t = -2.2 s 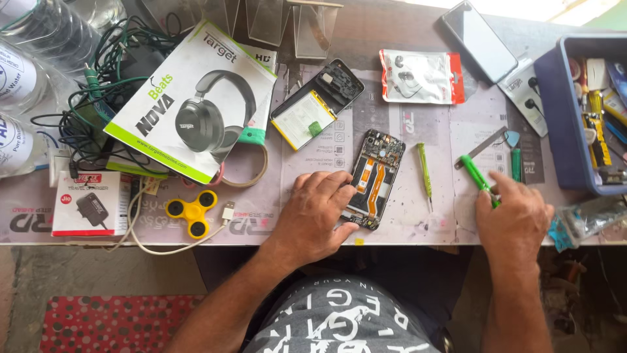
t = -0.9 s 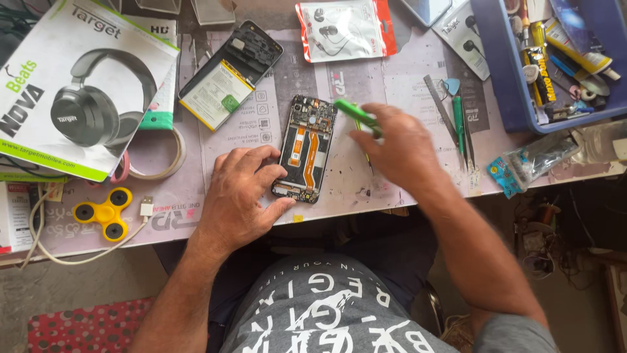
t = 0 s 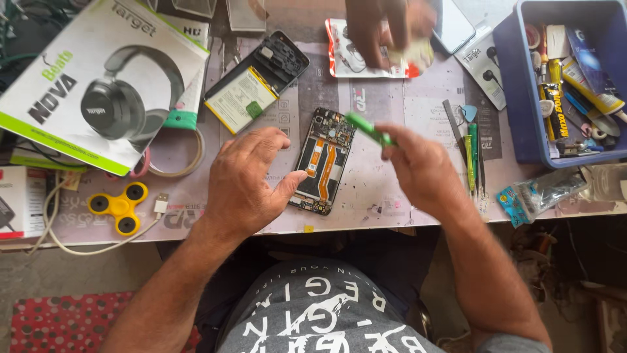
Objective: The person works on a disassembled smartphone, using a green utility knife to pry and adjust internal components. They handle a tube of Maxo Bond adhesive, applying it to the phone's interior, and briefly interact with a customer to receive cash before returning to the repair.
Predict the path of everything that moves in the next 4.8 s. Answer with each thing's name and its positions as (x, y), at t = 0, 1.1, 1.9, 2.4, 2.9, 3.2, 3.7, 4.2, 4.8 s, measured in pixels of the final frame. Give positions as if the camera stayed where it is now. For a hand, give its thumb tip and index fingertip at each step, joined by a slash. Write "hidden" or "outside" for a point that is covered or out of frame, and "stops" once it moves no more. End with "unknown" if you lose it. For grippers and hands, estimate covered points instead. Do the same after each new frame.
green utility knife: (374, 132) (387, 166) stops
folded banknotes: (416, 54) (416, 54) (416, 54) (410, 115) (402, 129) (394, 122) (396, 63) (408, 47) (391, 55)
left hand: (301, 177)/(285, 144) (299, 177)/(283, 157) (298, 174)/(285, 158) (297, 174)/(284, 158) (308, 183)/(289, 163) (280, 200)/(334, 116) (215, 22)/(341, 5) (229, 18)/outside (274, 58)/(347, 18)
right hand: (386, 150)/(380, 122) (483, 103)/(487, 104) (420, 138)/(416, 115) (418, 131)/(413, 112) (397, 125)/(401, 117) (389, 114)/(396, 111) (398, 47)/(401, 47) (411, 26)/(416, 35) (371, 75)/(403, 26)

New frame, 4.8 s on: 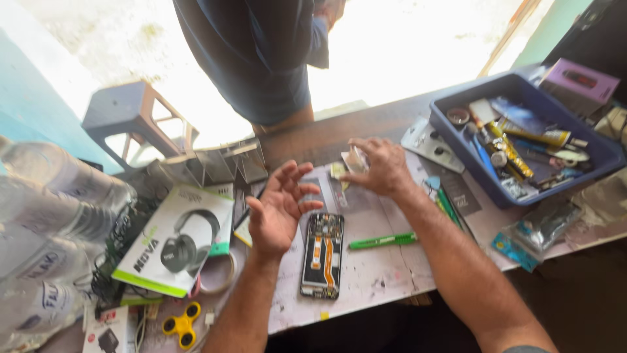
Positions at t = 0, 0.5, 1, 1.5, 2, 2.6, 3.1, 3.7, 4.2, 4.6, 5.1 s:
left hand: (249, 202)/(295, 166) (274, 198)/(306, 172) (274, 199)/(303, 176) (278, 201)/(304, 178) (283, 202)/(305, 180) (289, 205)/(307, 180) (288, 205)/(305, 180) (286, 207)/(305, 181) (288, 208)/(304, 182) (293, 206)/(304, 182) (220, 192)/(275, 160)
right hand: (343, 182)/(353, 146) (345, 187)/(352, 163) (350, 176)/(353, 163) (348, 173)/(353, 163) (344, 174)/(353, 164) (340, 176)/(355, 169) (351, 163)/(357, 165) (353, 161)/(358, 164) (355, 161)/(357, 161) (354, 162)/(354, 157) (359, 148)/(350, 152)

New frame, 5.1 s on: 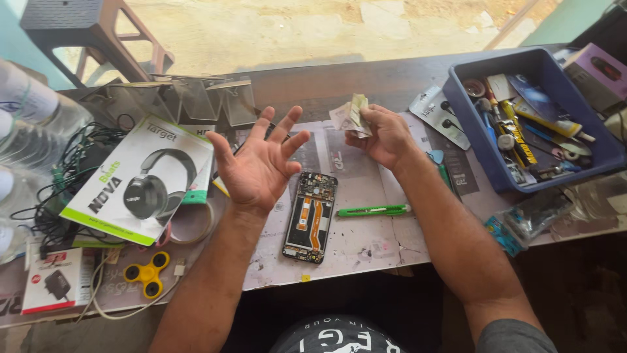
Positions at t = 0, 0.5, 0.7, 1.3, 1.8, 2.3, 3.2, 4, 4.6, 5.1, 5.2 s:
folded banknotes: (352, 116) (354, 125) (353, 129) (352, 116) (349, 123) (348, 127) (345, 125) (342, 126) (344, 128) (350, 96) (343, 111)
wooden drawer with metal handle: hidden hidden hidden hidden (191, 288) (239, 279) (248, 278) (249, 278) (249, 275) (251, 309) (252, 308)
left hand: (209, 132)/(274, 105) (201, 320)/(277, 250) (247, 301)/(257, 280) (184, 294)/(202, 286) (162, 298)/(179, 292) (213, 288)/(226, 285) (212, 288)/(238, 280) (213, 284)/(237, 289) (226, 283)/(241, 282) (240, 321)/(256, 312) (238, 321)/(253, 317)
right hand: (366, 108)/(355, 110) (369, 117)/(360, 116) (361, 122)/(360, 111) (363, 119)/(360, 111) (358, 118)/(353, 109) (355, 121)/(350, 112) (352, 121)/(347, 112) (350, 121)/(345, 112) (349, 128)/(347, 115) (355, 96)/(360, 85) (355, 119)/(360, 108)

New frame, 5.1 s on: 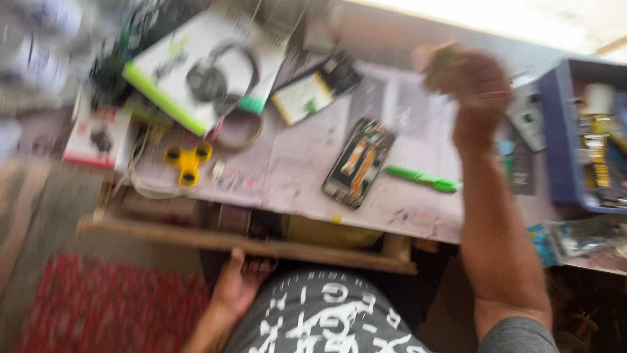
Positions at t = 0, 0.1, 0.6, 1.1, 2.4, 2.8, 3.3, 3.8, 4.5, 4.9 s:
green utility knife: (422, 178) (422, 178) (422, 178) (422, 178) (407, 178) (401, 178) (404, 175) (405, 175) (408, 164) (408, 164)
folded banknotes: (438, 67) (441, 76) (261, 218) stops
wooden drawer with metal handle: (250, 246) (252, 245) (245, 245) (248, 247) (258, 233) (259, 220) (259, 221) (259, 223) (255, 236) (250, 252)
left hand: (237, 254)/(253, 251) (237, 253)/(250, 253) (232, 250)/(246, 251) (231, 250)/(248, 249) (244, 231)/(249, 229) (246, 217)/(254, 218) (248, 218)/(255, 215) (248, 220)/(253, 222) (249, 240)/(254, 244) (244, 256)/(248, 257)
right hand: (452, 66)/(464, 55) (458, 87)/(472, 76) (275, 228)/(273, 220) (302, 236)/(306, 233) (421, 180)/(424, 169) (403, 183)/(406, 172) (404, 180)/(410, 171) (404, 179)/(409, 170) (411, 177)/(422, 173) (286, 237)/(270, 229)

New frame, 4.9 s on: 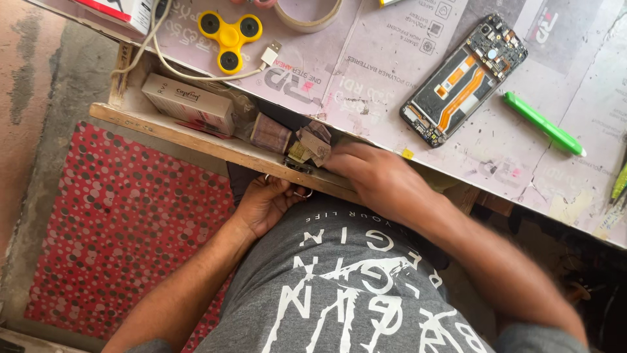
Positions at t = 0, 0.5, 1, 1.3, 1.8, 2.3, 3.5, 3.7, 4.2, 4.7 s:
green utility knife: (544, 124) (544, 124) (544, 124) (544, 124) (544, 124) (537, 134) (528, 66) (527, 67) outside (589, 103)
opened smartphone with orange flex cables: (464, 80) (464, 80) (464, 80) (464, 80) (464, 80) (464, 80) (460, 113) (455, 116) (489, 94) (486, 88)
wooden drawer with metal handle: (290, 175) (290, 174) (287, 174) (289, 177) (266, 179) (304, 138) hidden hidden hidden hidden
left hand: (283, 179)/(286, 179) (286, 178)/(291, 173) (286, 179)/(291, 172) (286, 179)/(291, 173) (284, 182)/(282, 178) (304, 133)/(304, 128) (479, 147)/(454, 79) (479, 133)/(458, 84) (527, 80)/(526, 78) (498, 70)/(520, 55)
right hand: (344, 180)/(327, 166) (315, 160)/(287, 147) (309, 145)/(306, 137) (305, 160)/(298, 148) (319, 208)/(309, 186) (545, 144)/(557, 132) (506, 96)/(529, 97) (506, 100)/(531, 94) outside (587, 114)/(595, 92)

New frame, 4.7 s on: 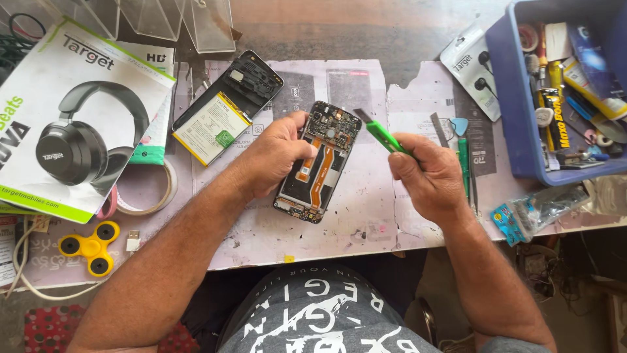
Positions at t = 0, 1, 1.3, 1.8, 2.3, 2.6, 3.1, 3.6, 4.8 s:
green utility knife: (392, 143) (413, 144) (410, 148) (410, 142) (407, 139) (406, 136) (405, 137) (407, 139) (398, 145)
right hand: (391, 156)/(386, 138) (399, 144)/(391, 133) (392, 147)/(387, 137) (394, 141)/(386, 135) (391, 140)/(386, 133) (391, 138)/(385, 132) (392, 137)/(386, 133) (393, 141)/(389, 133) (375, 150)/(375, 136)

